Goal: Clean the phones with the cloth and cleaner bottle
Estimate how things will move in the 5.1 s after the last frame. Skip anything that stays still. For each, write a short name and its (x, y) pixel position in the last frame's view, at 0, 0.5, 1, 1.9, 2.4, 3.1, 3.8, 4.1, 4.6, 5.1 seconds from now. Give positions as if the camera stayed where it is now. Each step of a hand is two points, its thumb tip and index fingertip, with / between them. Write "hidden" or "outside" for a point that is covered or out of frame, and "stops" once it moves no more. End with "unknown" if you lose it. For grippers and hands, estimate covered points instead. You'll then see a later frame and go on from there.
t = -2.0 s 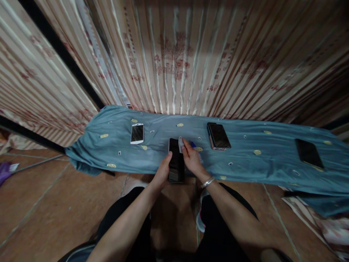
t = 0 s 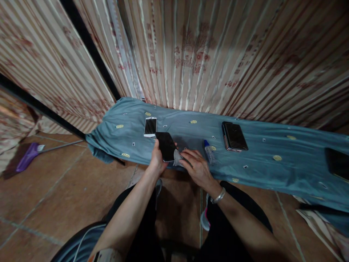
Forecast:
black-screen smartphone with silver back: (166, 146) (171, 147) (174, 147) (187, 149) (196, 152) (186, 154) (181, 156) (178, 145) (176, 142) (186, 150)
small grey cleaning cloth: (178, 158) (170, 161) (172, 157) (187, 137) (189, 138) (192, 140) (181, 141) (174, 151) (173, 156) (186, 140)
left hand: (157, 139)/(173, 137) (158, 138)/(177, 141) (168, 141)/(181, 145) (189, 156)/(186, 146) (196, 162)/(195, 148) (183, 146)/(190, 146) (176, 142)/(188, 141) (169, 141)/(182, 140) (171, 137)/(184, 140) (184, 142)/(190, 139)
right hand: (180, 160)/(177, 155) (172, 165)/(167, 156) (175, 160)/(171, 147) (190, 136)/(187, 135) unknown

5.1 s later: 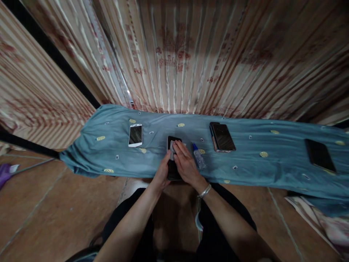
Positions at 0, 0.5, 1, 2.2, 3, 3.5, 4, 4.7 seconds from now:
black-screen smartphone with silver back: (173, 159) (176, 156) (170, 152) (161, 151) (164, 152) (169, 151) (171, 152) (177, 160)
small grey cleaning cloth: (172, 149) (180, 143) (176, 148) (171, 167) (178, 156) (166, 157) (168, 155) (178, 142)
left hand: (171, 151)/(177, 147) (173, 151)/(181, 150) (167, 149)/(174, 147) (150, 143)/(165, 143) (153, 145)/(170, 145) (158, 148)/(173, 148) (163, 152)/(172, 148) (176, 156)/(181, 153)
right hand: (175, 156)/(172, 143) (182, 147)/(181, 137) (179, 155)/(177, 143) (174, 172)/(169, 159) (179, 164)/(173, 154) (166, 173)/(160, 157) (170, 168)/(162, 156) (179, 152)/(175, 140)

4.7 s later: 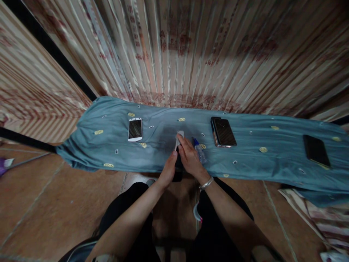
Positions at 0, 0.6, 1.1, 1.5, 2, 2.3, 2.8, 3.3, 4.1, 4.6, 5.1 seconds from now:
black-screen smartphone with silver back: (178, 154) (177, 151) (170, 150) (161, 146) (157, 147) (157, 146) (158, 147) (162, 146) (177, 154) stops
small grey cleaning cloth: (179, 137) (184, 141) (175, 148) (171, 157) (172, 158) (170, 160) (171, 156) (167, 158) (177, 138) (183, 135) (185, 143)
left hand: (177, 150)/(182, 147) (176, 150)/(180, 147) (166, 144)/(172, 142) (156, 138)/(164, 139) (148, 139)/(162, 138) (147, 137)/(160, 140) (146, 137)/(160, 142) (155, 140)/(168, 145) (176, 149)/(179, 140) (176, 149)/(181, 144) (173, 147)/(182, 146)
right hand: (181, 147)/(176, 134) (184, 144)/(182, 134) (176, 151)/(174, 142) (167, 164)/(169, 149) (174, 164)/(170, 151) (172, 165)/(166, 156) (173, 164)/(166, 150) (167, 163)/(161, 154) (176, 141)/(174, 133) (185, 139)/(179, 133) (183, 139)/(181, 137)

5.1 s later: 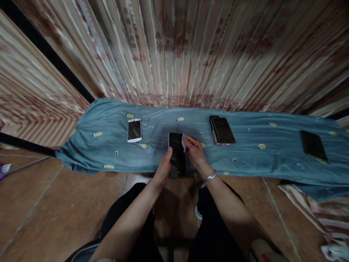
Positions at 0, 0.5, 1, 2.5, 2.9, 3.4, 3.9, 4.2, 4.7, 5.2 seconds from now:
black-screen smartphone with silver back: (177, 154) (168, 146) (160, 145) (177, 156) (175, 159) (170, 154) (168, 155) (173, 153) (179, 151) (195, 157)
small grey cleaning cloth: (184, 143) (179, 150) (176, 158) (181, 141) (178, 144) (169, 160) (172, 174) (181, 168) (198, 165) (209, 158)
left hand: (173, 147)/(182, 146) (161, 142)/(175, 142) (151, 138)/(166, 137) (171, 145)/(180, 141) (169, 148)/(180, 143) (159, 149)/(174, 145) (156, 150)/(173, 151) (162, 148)/(178, 148) (169, 145)/(183, 141) (189, 151)/(200, 149)
right hand: (183, 139)/(180, 136) (176, 148)/(174, 148) (178, 155)/(171, 155) (185, 147)/(180, 135) (180, 150)/(177, 136) (174, 166)/(164, 153) (179, 181)/(167, 175) (188, 174)/(178, 167) (199, 166)/(193, 156) (208, 159)/(202, 155)

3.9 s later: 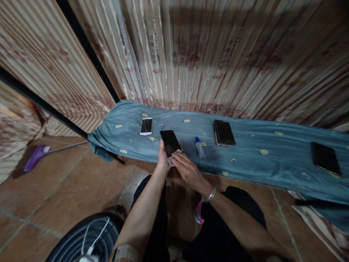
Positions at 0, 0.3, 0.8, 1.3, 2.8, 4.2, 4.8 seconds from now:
black-screen smartphone with silver back: (171, 146) (175, 144) (181, 144) (194, 150) (196, 144) (205, 157) (208, 164)
small grey cleaning cloth: (172, 159) (181, 156) (196, 157) (206, 151) (209, 168) (218, 157) (219, 145)
left hand: (161, 141)/(175, 142) (167, 140)/(180, 140) (173, 138)/(185, 136) (189, 144)/(200, 144) (189, 139)/(199, 140) (201, 148)/(209, 152) (207, 155)/(213, 160)
right hand: (177, 166)/(168, 159) (186, 162)/(177, 154) (196, 157)/(192, 149) (204, 150)/(200, 149) (212, 156)/(206, 160) (217, 150)/(213, 155) (218, 146)/(212, 146)

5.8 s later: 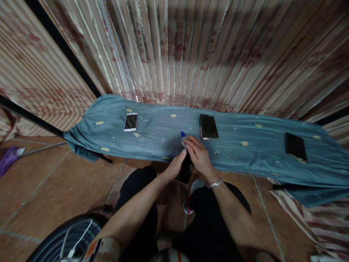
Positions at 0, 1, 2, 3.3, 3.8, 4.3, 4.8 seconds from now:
black-screen smartphone with silver back: (186, 164) (182, 152) (163, 143) (173, 145) (176, 151) (161, 141) (159, 141)
small grey cleaning cloth: (184, 143) (190, 143) (177, 156) (170, 144) (178, 135) (161, 147) (158, 152)
left hand: (184, 150)/(191, 153) (180, 146)/(185, 149) (153, 136)/(166, 136) (166, 140)/(176, 136) (168, 139)/(180, 136) (150, 134)/(167, 133) (148, 134)/(164, 133)
right hand: (187, 147)/(182, 141) (188, 143)/(185, 142) (175, 156)/(171, 151) (170, 148)/(170, 137) (178, 137)/(175, 131) (163, 153)/(159, 143) (159, 163)/(156, 147)

